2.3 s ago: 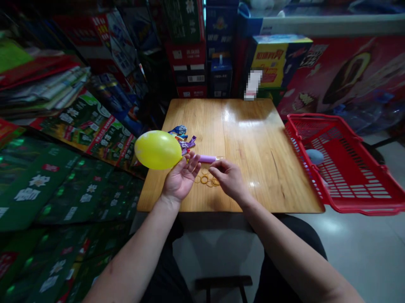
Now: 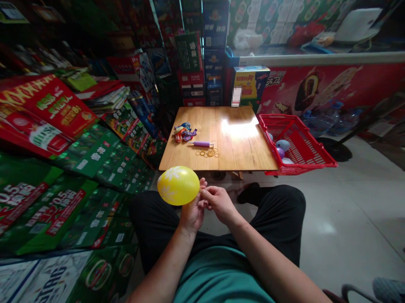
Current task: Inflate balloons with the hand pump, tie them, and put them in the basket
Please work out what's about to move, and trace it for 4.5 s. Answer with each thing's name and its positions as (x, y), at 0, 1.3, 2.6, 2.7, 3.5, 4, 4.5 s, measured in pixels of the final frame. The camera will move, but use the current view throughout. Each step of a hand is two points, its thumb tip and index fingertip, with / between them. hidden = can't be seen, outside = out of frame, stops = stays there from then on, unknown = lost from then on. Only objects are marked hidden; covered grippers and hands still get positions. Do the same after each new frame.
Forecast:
bright yellow balloon: (178, 185) (201, 196) (197, 183) (198, 183) (203, 191) (201, 183) (197, 192)
orange rubber band: hidden hidden (207, 154) (205, 159) (201, 165) (198, 166) hidden
left hand: (203, 190)/(203, 186) (204, 189)/(204, 181) (196, 166)/(195, 167) (197, 165)/(196, 167) (203, 170)/(200, 169) (196, 165)/(193, 164) (202, 172)/(201, 173)
right hand: (200, 189)/(200, 198) (203, 184)/(204, 190) (208, 155)/(211, 159) (204, 156)/(209, 161) (202, 158)/(206, 165) (202, 167)/(203, 170) (200, 169)/(202, 171)

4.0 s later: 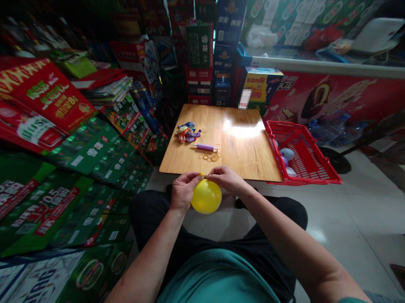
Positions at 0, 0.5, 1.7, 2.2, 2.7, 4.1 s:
bright yellow balloon: (206, 196) (202, 204) (205, 199) (207, 206) (201, 210) (238, 177)
left hand: (203, 177)/(199, 174) (209, 184)/(207, 184) (199, 179)/(198, 179) (211, 187)/(212, 185) (210, 192)/(207, 186) (219, 178)/(215, 173)
right hand: (208, 179)/(209, 181) (206, 179)/(208, 182) (212, 182)/(218, 182) (208, 183)/(215, 183) (204, 188)/(206, 190) (241, 171)/(242, 173)

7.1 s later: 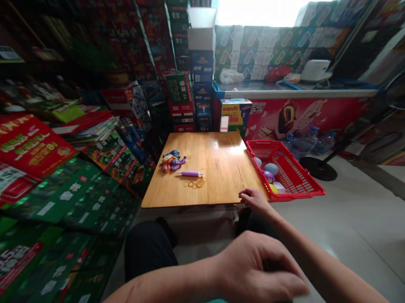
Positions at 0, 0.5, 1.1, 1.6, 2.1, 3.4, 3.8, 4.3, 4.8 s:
purple hand pump: (190, 173) (190, 173) (190, 173) (190, 173) (190, 173) (190, 173) (190, 173) (195, 171) (197, 168)
pale yellow balloon: hidden hidden (169, 157) (169, 152) (193, 165) (197, 164) (191, 161) (184, 161) (177, 161)
left hand: (293, 269)/(285, 268) (177, 156)/(177, 157) (165, 155)/(165, 155) (167, 153)/(166, 153) (191, 160)/(191, 163) (197, 164)/(200, 172) (193, 162)/(193, 164) (188, 162)/(186, 160) (182, 162)/(180, 160)
right hand: (240, 196)/(239, 197) (212, 165)/(212, 167) (207, 162)/(207, 165) (206, 162)/(206, 164) (198, 165)/(198, 164) (197, 165)/(200, 167) (196, 166)/(198, 167) (199, 170)/(197, 170) (205, 168)/(204, 169)

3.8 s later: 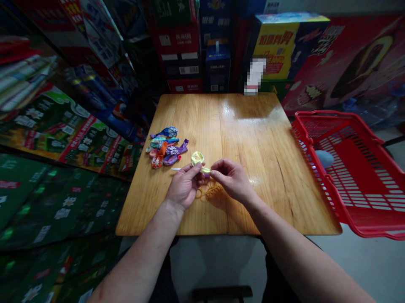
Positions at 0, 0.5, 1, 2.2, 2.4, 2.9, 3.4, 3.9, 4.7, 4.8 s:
purple hand pump: (197, 173) (205, 170) (210, 169) (204, 170) (204, 171) (206, 168) stops
pale yellow balloon: (197, 159) (184, 157) (170, 155) (172, 154) (173, 153) (177, 155) (178, 155) (184, 156) (181, 156) (180, 158)
left hand: (203, 164)/(203, 164) (192, 160)/(188, 154) (180, 157)/(175, 153) (184, 156)/(179, 152) (184, 157)/(180, 152) (186, 158)/(182, 155) (188, 159)/(183, 156) (190, 160)/(186, 159) (191, 165)/(189, 160) (191, 164)/(188, 160)
right hand: (209, 172)/(212, 172) (212, 173)/(210, 171) (226, 174)/(224, 173) (217, 175)/(215, 178) (217, 174)/(214, 176) (214, 177)/(214, 178) (214, 180)/(215, 177) (216, 177)/(216, 181) (219, 177)/(217, 174) (218, 178)/(217, 173)

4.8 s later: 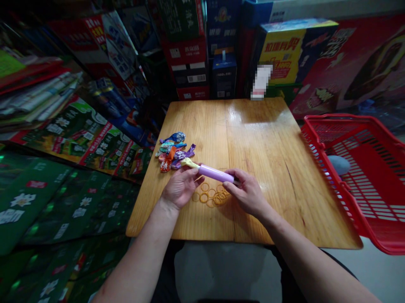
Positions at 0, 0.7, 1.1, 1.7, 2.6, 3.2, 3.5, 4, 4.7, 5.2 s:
purple hand pump: (215, 173) (217, 173) (216, 175) (212, 169) (196, 159) (198, 158) (215, 166) (212, 166) (214, 166) (215, 168)
pale yellow balloon: (187, 162) (187, 163) (186, 162) (184, 161) (160, 157) (158, 153) (175, 156) (173, 158) stops
left hand: (198, 169)/(195, 165) (199, 171)/(197, 167) (201, 174)/(197, 167) (194, 162)/(194, 158) (181, 157)/(181, 153) (184, 159)/(181, 154) (198, 166)/(197, 160) (195, 162)/(197, 157) (197, 162)/(199, 158) (197, 164)/(199, 160)
right hand: (225, 182)/(223, 178) (227, 181)/(225, 174) (224, 184)/(222, 177) (231, 171)/(229, 170) (249, 161)/(248, 161) (250, 162)/(250, 161) (240, 167)/(239, 166) stops

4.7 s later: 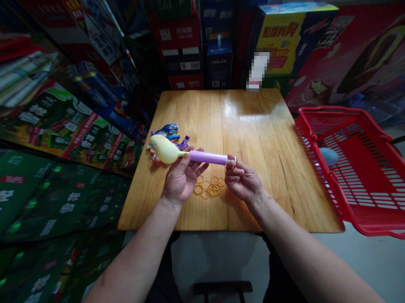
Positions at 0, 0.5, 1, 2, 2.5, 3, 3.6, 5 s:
purple hand pump: (208, 157) (209, 159) (209, 159) (205, 158) (201, 158) (199, 157) (206, 159) (196, 155)
pale yellow balloon: (165, 149) (164, 150) (166, 149) (160, 148) (159, 148) (151, 151) (163, 148) (146, 150)
left hand: (190, 153)/(192, 149) (190, 155)/(193, 151) (187, 154)/(191, 149) (184, 154)/(189, 149) (179, 153)/(185, 148) (177, 152)/(183, 146) (184, 153)/(190, 148) (176, 151)/(182, 145)

